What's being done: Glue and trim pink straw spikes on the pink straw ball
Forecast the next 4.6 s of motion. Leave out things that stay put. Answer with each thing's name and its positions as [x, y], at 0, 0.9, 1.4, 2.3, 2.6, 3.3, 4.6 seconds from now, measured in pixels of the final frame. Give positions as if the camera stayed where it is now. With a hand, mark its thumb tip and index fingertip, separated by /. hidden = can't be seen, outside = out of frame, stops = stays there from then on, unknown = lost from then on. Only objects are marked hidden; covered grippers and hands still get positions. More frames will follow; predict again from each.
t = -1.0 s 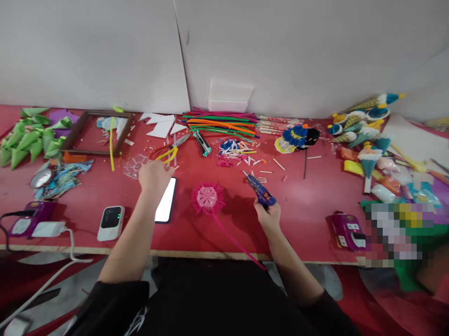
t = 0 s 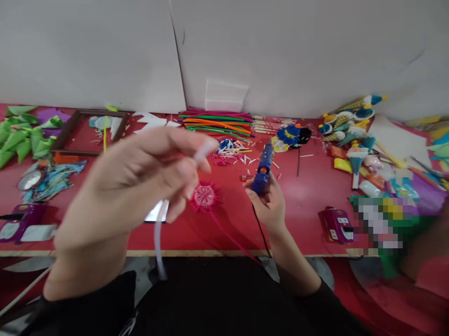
blue hot glue gun: [264, 168] [251, 159] [249, 162] [269, 155] [312, 145] [246, 187] [244, 186]
long translucent glue stick: hidden [186, 222] [186, 226] [201, 224] [336, 222] [289, 238] [281, 257]
right hand: [248, 190]/[255, 172] [243, 187]/[261, 160] [243, 190]/[257, 166] [258, 182]/[272, 162] [298, 163]/[298, 155] [259, 188]/[248, 187] [218, 205]/[214, 208]

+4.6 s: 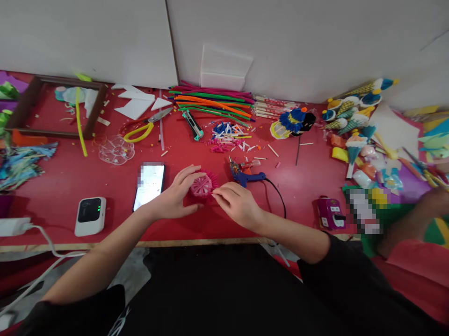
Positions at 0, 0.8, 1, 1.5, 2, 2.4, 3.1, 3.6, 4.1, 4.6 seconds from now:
left hand: [200, 204]/[207, 177] [202, 198]/[206, 179] [202, 200]/[207, 178] [165, 185]/[138, 160] [162, 183]/[144, 167] [163, 184]/[143, 168] [193, 190]/[186, 160] [211, 195]/[211, 171] [207, 194]/[216, 173] [206, 196]/[214, 175]
right hand: [215, 196]/[209, 199] [211, 196]/[210, 198] [211, 195]/[211, 197] [212, 194]/[212, 197] [214, 192]/[214, 195] [216, 190]/[213, 192] [216, 190]/[210, 191] [220, 192]/[215, 192] [219, 191]/[214, 193] [217, 198]/[214, 202]

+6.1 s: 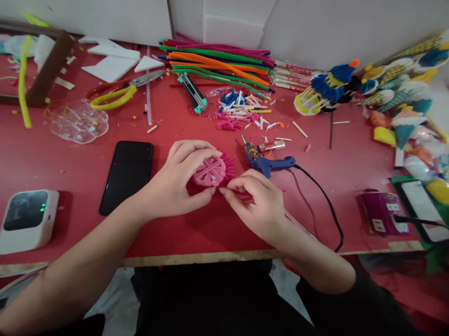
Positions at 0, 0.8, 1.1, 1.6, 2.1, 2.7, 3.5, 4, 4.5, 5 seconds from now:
blue hot glue gun: [260, 161] [260, 161] [260, 161] [262, 164] [295, 141] [307, 157] [274, 190] [272, 192] [276, 193] [279, 191]
long translucent glue stick: [298, 225] [298, 225] [298, 225] [296, 226] [300, 220] [387, 190] [358, 190] [362, 189] [368, 190] [374, 192]
left hand: [210, 186]/[220, 159] [213, 187]/[221, 160] [213, 187]/[221, 158] [211, 186]/[220, 159] [210, 186]/[220, 158] [209, 187]/[221, 160] [208, 189]/[223, 164] stops
right hand: [225, 187]/[226, 194] [225, 189]/[225, 197] [224, 200]/[219, 200] [285, 175]/[267, 163] [288, 161]/[284, 149] [282, 177]/[273, 169] [268, 198]/[266, 198] [270, 199]/[270, 198] [270, 199]/[275, 199] [273, 197]/[279, 200]

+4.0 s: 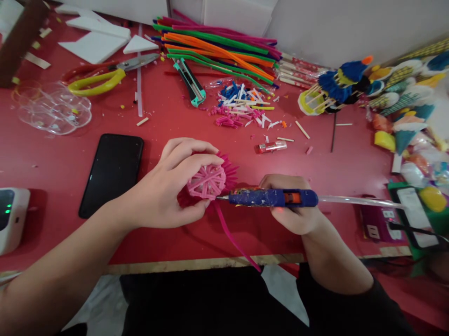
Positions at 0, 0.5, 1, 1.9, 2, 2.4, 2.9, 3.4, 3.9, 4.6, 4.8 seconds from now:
blue hot glue gun: [272, 198] [276, 200] [280, 198] [285, 199] [284, 200] [286, 199] [284, 195] [285, 192] [292, 185] [258, 184] [264, 191]
long translucent glue stick: [370, 202] [378, 204] [384, 206] [388, 223] [389, 227] [389, 228] [387, 221] [389, 216] [394, 223] [288, 261] [313, 310]
left hand: [205, 195]/[225, 168] [205, 196]/[226, 168] [202, 198]/[225, 167] [204, 194]/[222, 165] [204, 193]/[222, 164] [204, 193]/[219, 163] [203, 195]/[222, 165] [204, 196]/[221, 165] [205, 193]/[219, 163] stops
right hand: [268, 205]/[269, 204] [270, 205]/[274, 206] [272, 203]/[278, 206] [275, 202]/[284, 206] [275, 203]/[283, 205] [276, 202]/[283, 204] [275, 199]/[287, 204] [278, 199]/[284, 202] [282, 192]/[279, 190] [281, 191]/[267, 176] [239, 225]/[244, 209]

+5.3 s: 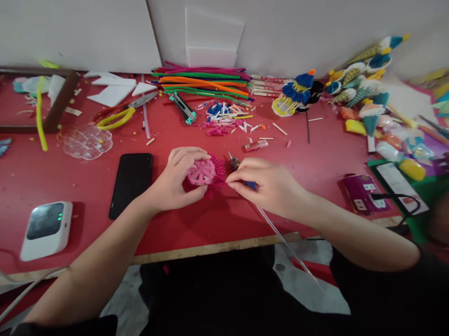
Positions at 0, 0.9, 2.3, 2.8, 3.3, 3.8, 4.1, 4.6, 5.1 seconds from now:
pink spiky straw ball with pipe cleaner tail: [201, 172] [202, 171] [201, 169] [205, 163] stops
left hand: [204, 185]/[210, 161] [204, 187]/[209, 163] [202, 183]/[200, 143] [204, 183]/[198, 142] [202, 181]/[196, 142] [203, 179]/[191, 144] [201, 177]/[189, 145] [191, 163]/[181, 141] [207, 182]/[201, 147]
right hand: [232, 181]/[225, 188] [220, 182]/[218, 187] [218, 171]/[214, 163] [218, 177]/[223, 175] [216, 177]/[220, 182] [220, 172]/[220, 177] [219, 172]/[218, 174] [220, 174]/[213, 179] [223, 173]/[215, 179]

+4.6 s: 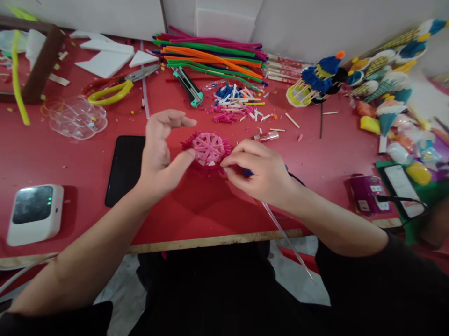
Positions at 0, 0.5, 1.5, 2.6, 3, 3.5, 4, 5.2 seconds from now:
blue hot glue gun: [248, 171] [248, 171] [248, 171] [248, 171] [248, 171] [253, 170] [318, 114] [272, 171]
long translucent glue stick: [282, 232] [282, 232] [282, 232] [282, 232] [282, 232] [285, 236] [394, 202] [374, 192]
left hand: [197, 150]/[187, 124] [212, 173]/[209, 133] [207, 171]/[202, 132] [210, 171]/[199, 138] [210, 170]/[198, 137] [209, 172]/[196, 136] [210, 171]/[196, 137] [213, 176]/[201, 138]
right hand: [228, 165]/[220, 171] [232, 164]/[221, 171] [225, 165]/[224, 169] [225, 173]/[225, 179] [222, 192]/[214, 183] [273, 181]/[258, 163] [288, 141]/[280, 142] [265, 180]/[269, 178]

